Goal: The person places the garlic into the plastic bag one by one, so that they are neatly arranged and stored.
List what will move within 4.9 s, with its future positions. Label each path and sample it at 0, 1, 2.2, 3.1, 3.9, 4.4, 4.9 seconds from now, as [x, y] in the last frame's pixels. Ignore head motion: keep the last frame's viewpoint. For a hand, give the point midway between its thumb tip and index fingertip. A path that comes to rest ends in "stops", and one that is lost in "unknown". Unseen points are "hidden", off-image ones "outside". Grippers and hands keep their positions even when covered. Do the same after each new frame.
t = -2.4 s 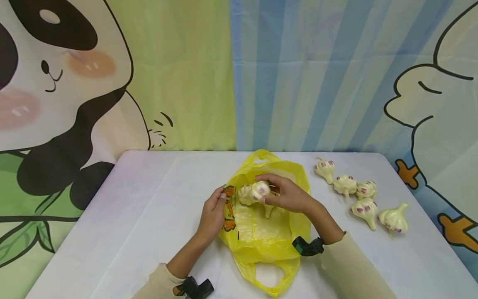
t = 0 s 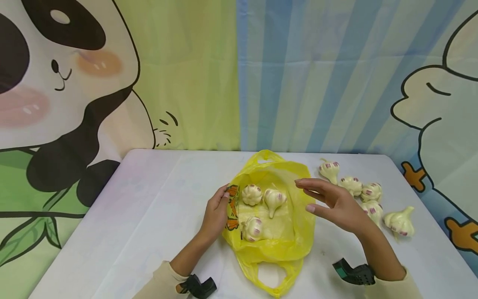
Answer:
white garlic bulb with purple marks: [373, 212] [373, 212] [373, 212] [363, 216] [360, 214] [358, 212] [354, 208]
right hand: [303, 197] [349, 215] [375, 206] [363, 212] [361, 210] [360, 208] [358, 205]

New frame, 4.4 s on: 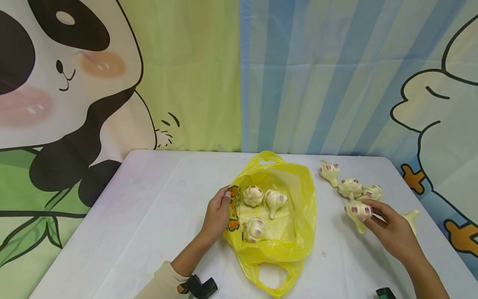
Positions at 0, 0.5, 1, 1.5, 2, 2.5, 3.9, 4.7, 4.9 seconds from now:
white garlic bulb with purple marks: [358, 213] [355, 209] [358, 203] [354, 200] [343, 197] [329, 191] [293, 182] [278, 181] [277, 181]
right hand: [360, 209] [358, 206] [361, 200] [357, 199] [346, 195] [332, 190] [294, 180] [278, 179] [276, 177]

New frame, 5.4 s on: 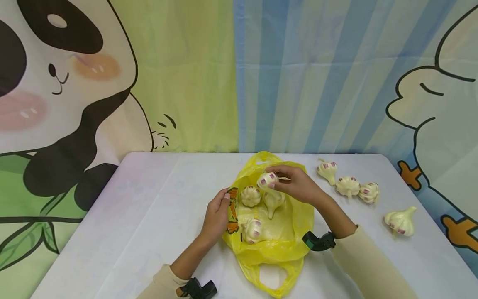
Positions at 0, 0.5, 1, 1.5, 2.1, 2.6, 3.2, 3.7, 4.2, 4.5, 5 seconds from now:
white garlic bulb with purple marks: [267, 182] [264, 189] [262, 196] [261, 203] stops
right hand: [267, 178] [263, 185] [261, 194] [260, 196] [266, 190] [277, 186] [293, 190] [306, 189] [327, 184] [342, 179] [373, 178]

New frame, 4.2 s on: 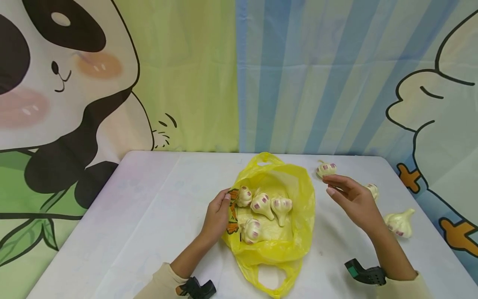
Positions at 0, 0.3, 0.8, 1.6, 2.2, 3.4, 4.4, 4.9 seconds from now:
large long-stemmed garlic bulb: [400, 223] [400, 223] [400, 223] [400, 223] [400, 223] [386, 223] [383, 213] [380, 209]
right hand: [326, 185] [342, 180] [372, 179] [409, 186] [406, 197] [383, 212] [380, 202] [376, 198]

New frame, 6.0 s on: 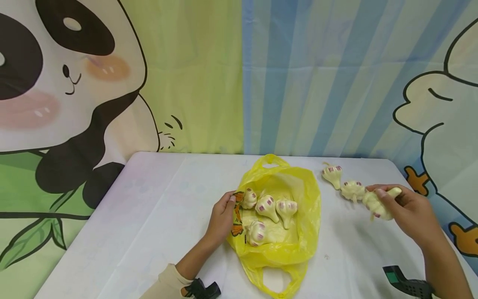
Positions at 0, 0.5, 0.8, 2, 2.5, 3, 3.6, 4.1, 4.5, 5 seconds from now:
large long-stemmed garlic bulb: [379, 204] [369, 198] [358, 195] [313, 186] [295, 189] [285, 189] [276, 189] stops
right hand: [374, 192] [363, 186] [352, 183] [307, 178] [289, 182] [279, 185] [267, 183] [268, 187] [266, 190] [269, 184]

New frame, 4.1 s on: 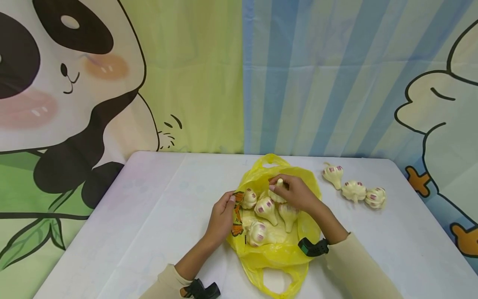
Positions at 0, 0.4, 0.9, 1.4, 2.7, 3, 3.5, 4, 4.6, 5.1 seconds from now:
right hand: [268, 187] [267, 190] [270, 185] [274, 179] [312, 168] [324, 175] [359, 176] [383, 178] [386, 186] [381, 190]

